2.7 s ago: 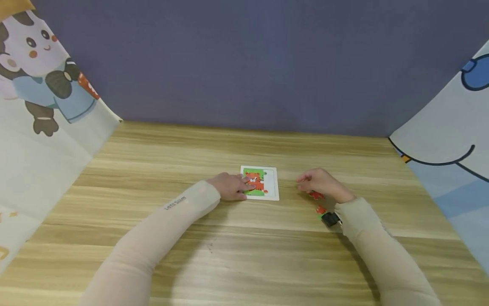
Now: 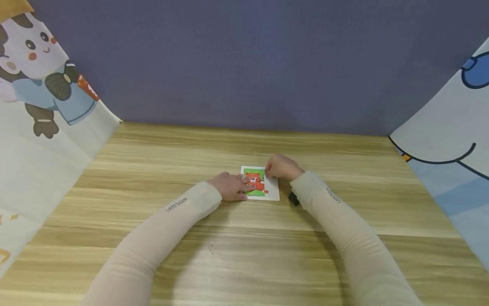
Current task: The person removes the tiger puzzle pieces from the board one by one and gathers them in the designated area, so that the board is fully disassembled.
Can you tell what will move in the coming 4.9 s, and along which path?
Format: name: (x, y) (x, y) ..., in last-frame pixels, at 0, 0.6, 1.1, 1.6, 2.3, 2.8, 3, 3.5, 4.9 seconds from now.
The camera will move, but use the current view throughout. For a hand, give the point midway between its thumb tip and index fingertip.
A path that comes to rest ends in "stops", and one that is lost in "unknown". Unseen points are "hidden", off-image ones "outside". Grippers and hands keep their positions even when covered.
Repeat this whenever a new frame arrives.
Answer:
green puzzle piece with orange tiger head: (259, 173) (259, 172) (260, 172) (258, 172) (258, 172) (258, 171) (259, 170) (264, 170) (291, 172)
right hand: (269, 177) (269, 176) (270, 176) (265, 175) (264, 174) (265, 173) (266, 173) (271, 173) (299, 168)

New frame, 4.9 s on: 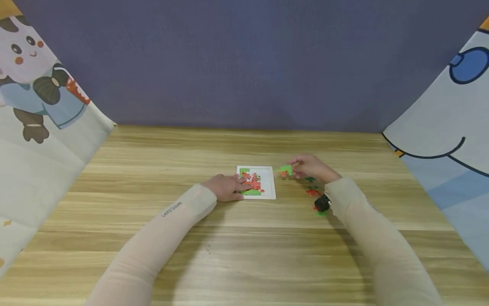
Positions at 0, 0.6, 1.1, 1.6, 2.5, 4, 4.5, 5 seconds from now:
green puzzle piece with orange tiger head: (286, 171) (303, 173) (316, 173) (327, 172) (330, 174) (326, 182) stops
right hand: (293, 167) (310, 168) (323, 169) (333, 168) (339, 170) (334, 172) (323, 171) (312, 171)

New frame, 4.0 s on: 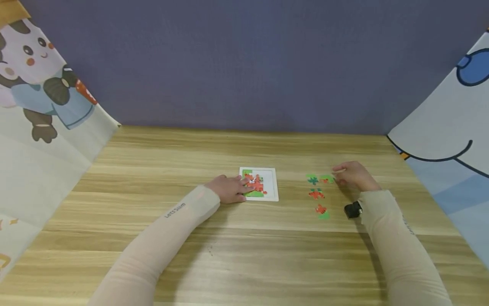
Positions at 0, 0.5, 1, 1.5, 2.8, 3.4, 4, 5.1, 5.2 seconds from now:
orange puzzle piece with tiger face and body: (258, 183) (258, 183) (258, 183) (258, 183) (258, 183) (258, 183) (258, 187) (270, 186) (271, 186)
right hand: (337, 174) (326, 173) (316, 172) (307, 176) (275, 179) (263, 180) (262, 183) (272, 180) (273, 181)

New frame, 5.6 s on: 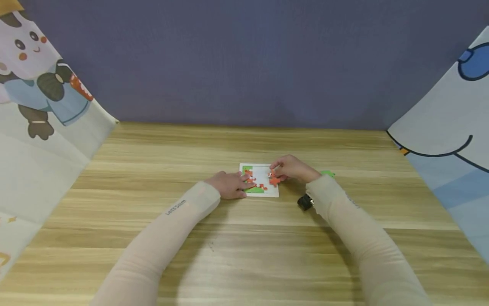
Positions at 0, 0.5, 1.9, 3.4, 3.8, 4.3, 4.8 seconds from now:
orange puzzle piece with tiger face and body: (274, 178) (279, 179) (304, 180) (331, 182) (336, 184) stops
right hand: (275, 172) (281, 173) (304, 172) (332, 176) (336, 176) (337, 179) (338, 180)

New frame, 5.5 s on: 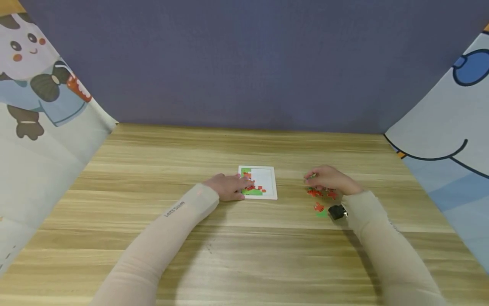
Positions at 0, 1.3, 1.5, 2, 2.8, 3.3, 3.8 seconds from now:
green puzzle piece with orange tiger legs: (257, 192) (257, 192) (257, 192) (256, 191) (264, 190) (293, 191) (324, 196)
left hand: (252, 192) (251, 193) (251, 192) (252, 191) (252, 193) (250, 197) (249, 203)
right hand: (307, 182) (263, 193) (263, 193) (266, 192) (271, 188) (300, 188) (331, 193)

